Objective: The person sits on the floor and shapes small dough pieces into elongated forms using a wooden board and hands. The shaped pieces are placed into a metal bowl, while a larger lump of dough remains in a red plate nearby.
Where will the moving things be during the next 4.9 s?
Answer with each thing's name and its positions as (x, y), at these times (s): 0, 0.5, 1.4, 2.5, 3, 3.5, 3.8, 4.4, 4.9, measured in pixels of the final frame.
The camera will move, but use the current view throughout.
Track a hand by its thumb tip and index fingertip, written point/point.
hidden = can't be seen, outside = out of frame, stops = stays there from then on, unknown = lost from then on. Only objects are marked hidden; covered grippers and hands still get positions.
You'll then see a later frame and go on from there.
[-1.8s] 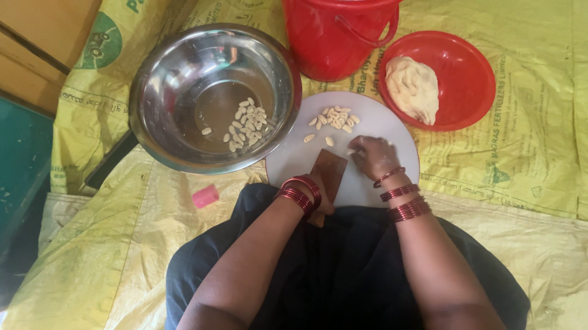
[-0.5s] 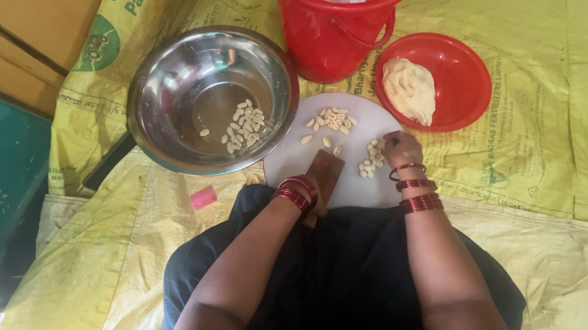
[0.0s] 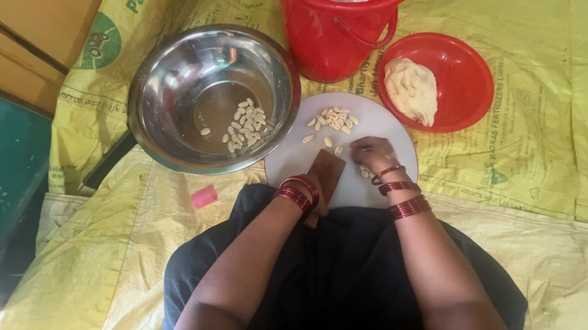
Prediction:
wooden shaping board: (324, 179) (324, 180) (325, 164) (323, 171) stops
small dough piece: hidden (325, 173) (349, 137) stops
small dough piece: hidden hidden hidden hidden (326, 169) (336, 143) stops
left hand: (327, 216)/(310, 164) (323, 216)/(312, 178) (327, 195)/(306, 158) (324, 202)/(308, 166) (316, 207)/(309, 174) (314, 209)/(311, 162) (314, 208)/(307, 167) (317, 209)/(309, 169) (316, 210)/(309, 178)
right hand: (352, 152)/(353, 148) (325, 171)/(337, 169) (382, 146)/(372, 143) (389, 135)/(391, 136) (325, 170)/(332, 165) (350, 150)/(346, 151) (393, 137)/(386, 134) (354, 151)/(353, 147) (324, 168)/(336, 167)

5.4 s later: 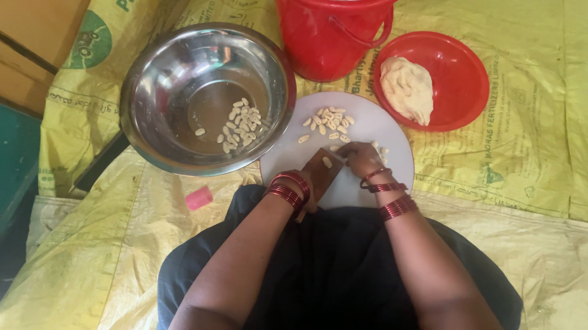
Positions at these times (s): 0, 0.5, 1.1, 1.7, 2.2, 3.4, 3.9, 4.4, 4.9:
small dough piece: (327, 162) (334, 148) (334, 148) (334, 148) hidden hidden hidden hidden hidden
small dough piece: hidden hidden hidden (323, 165) (334, 148) (334, 148) hidden hidden hidden
small dough piece: hidden hidden hidden hidden hidden (326, 162) (335, 148) hidden hidden
left hand: (309, 211)/(302, 183) (313, 212)/(304, 167) (314, 212)/(304, 174) (312, 213)/(305, 167) (310, 212)/(300, 191) (309, 202)/(312, 163) (307, 208)/(311, 162) (306, 211)/(308, 170) unknown
right hand: (349, 153)/(339, 153) (386, 140)/(380, 137) (338, 155)/(337, 151) (325, 162)/(335, 164) (380, 137)/(370, 135) (329, 159)/(338, 161) (389, 137)/(388, 130) (333, 164)/(335, 161) (333, 157)/(340, 160)

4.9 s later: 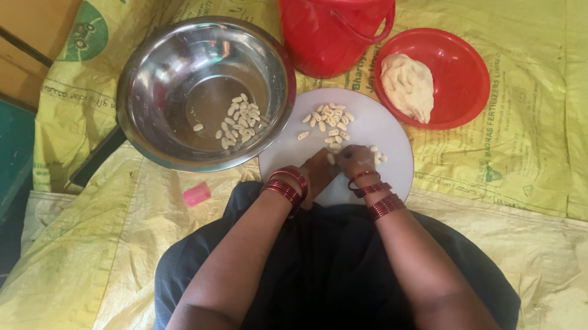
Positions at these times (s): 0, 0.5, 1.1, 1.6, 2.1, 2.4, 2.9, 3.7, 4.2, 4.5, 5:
wooden shaping board: hidden hidden hidden hidden hidden hidden hidden (318, 179) (327, 184) (331, 183) (314, 198)
small dough piece: hidden hidden (334, 157) (327, 167) (321, 172) (320, 172) (331, 158) hidden hidden hidden hidden
right hand: (334, 155)/(340, 158) (355, 141)/(354, 139) (332, 159)/(336, 152) (328, 162)/(332, 159) (320, 170)/(320, 164) (317, 170)/(332, 175) (336, 154)/(338, 166) (347, 144)/(351, 138) (358, 145)/(360, 138) (376, 144)/(379, 137) (373, 139)/(375, 132)

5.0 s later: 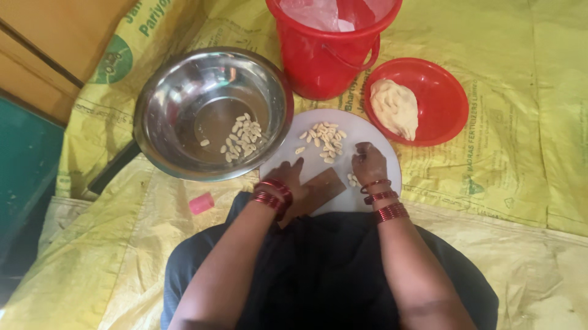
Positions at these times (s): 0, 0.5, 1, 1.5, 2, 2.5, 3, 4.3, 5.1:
handful of shaped dough pieces: (327, 134) (327, 134) (314, 142) (303, 145) (324, 136) (251, 134) (223, 157) (216, 147) (219, 149)
left hand: (310, 186)/(300, 157) (213, 110)/(227, 109) (144, 100)/(163, 93) (84, 107)/(105, 97) (67, 113)/(91, 99) (64, 122)/(84, 105) (49, 133)/(74, 115) (206, 142)/(207, 139) (209, 142)/(213, 143)
right hand: (356, 154)/(358, 148) (333, 149)/(347, 130) (311, 160)/(311, 135) (300, 148)/(299, 141) (319, 137)/(323, 127) (255, 122)/(249, 122) (217, 143)/(218, 145) (214, 131)/(213, 137) (219, 135)/(219, 136)

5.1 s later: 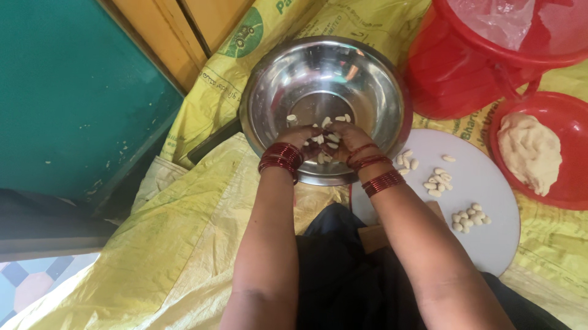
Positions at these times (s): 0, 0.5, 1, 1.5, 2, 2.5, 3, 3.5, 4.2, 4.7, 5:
left hand: (317, 129)/(319, 130) (315, 125)/(318, 127) (308, 123)/(308, 128) (311, 129)/(311, 126) (299, 120)/(302, 118) (295, 120)/(296, 109) (299, 118)/(297, 110) (299, 113)/(301, 112) (306, 124)/(306, 116) (307, 128)/(309, 121) (304, 128)/(306, 125)
right hand: (329, 123)/(328, 124) (322, 131)/(322, 122) (341, 127)/(340, 118) (321, 136)/(318, 131) (330, 140)/(324, 135) (330, 139)/(327, 131) (336, 134)/(333, 128) (333, 127)/(331, 123) (327, 106)/(318, 110) (315, 126)/(309, 122) (314, 129)/(311, 124)

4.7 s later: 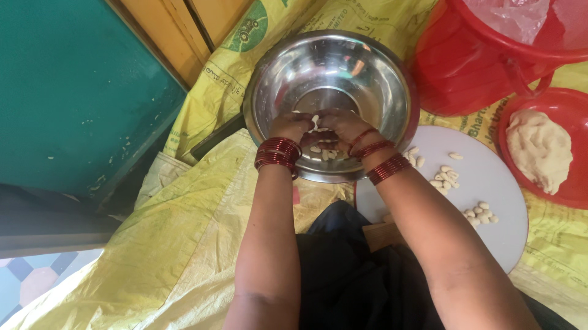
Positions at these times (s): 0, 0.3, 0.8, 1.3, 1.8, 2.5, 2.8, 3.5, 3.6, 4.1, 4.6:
handful of shaped dough pieces: (321, 131) (322, 134) (337, 133) stops
left hand: (312, 123)/(313, 116) (309, 123)/(310, 120) (301, 123)/(297, 125) (307, 128)/(311, 121) (321, 128)/(313, 122) (333, 135)/(320, 128) (338, 141)/(325, 134) (414, 171)/(419, 168) (417, 174)/(422, 166) (434, 181)/(447, 156) (433, 182)/(435, 161)
right hand: (320, 121)/(313, 117) (319, 123)/(316, 118) (326, 129)/(321, 127) (404, 132)/(396, 131) (459, 145)/(450, 140) (555, 203)/(547, 199) (512, 199)/(510, 192) (500, 201)/(509, 191) (495, 201)/(506, 193) (487, 188)/(486, 172) (459, 189)/(464, 160)

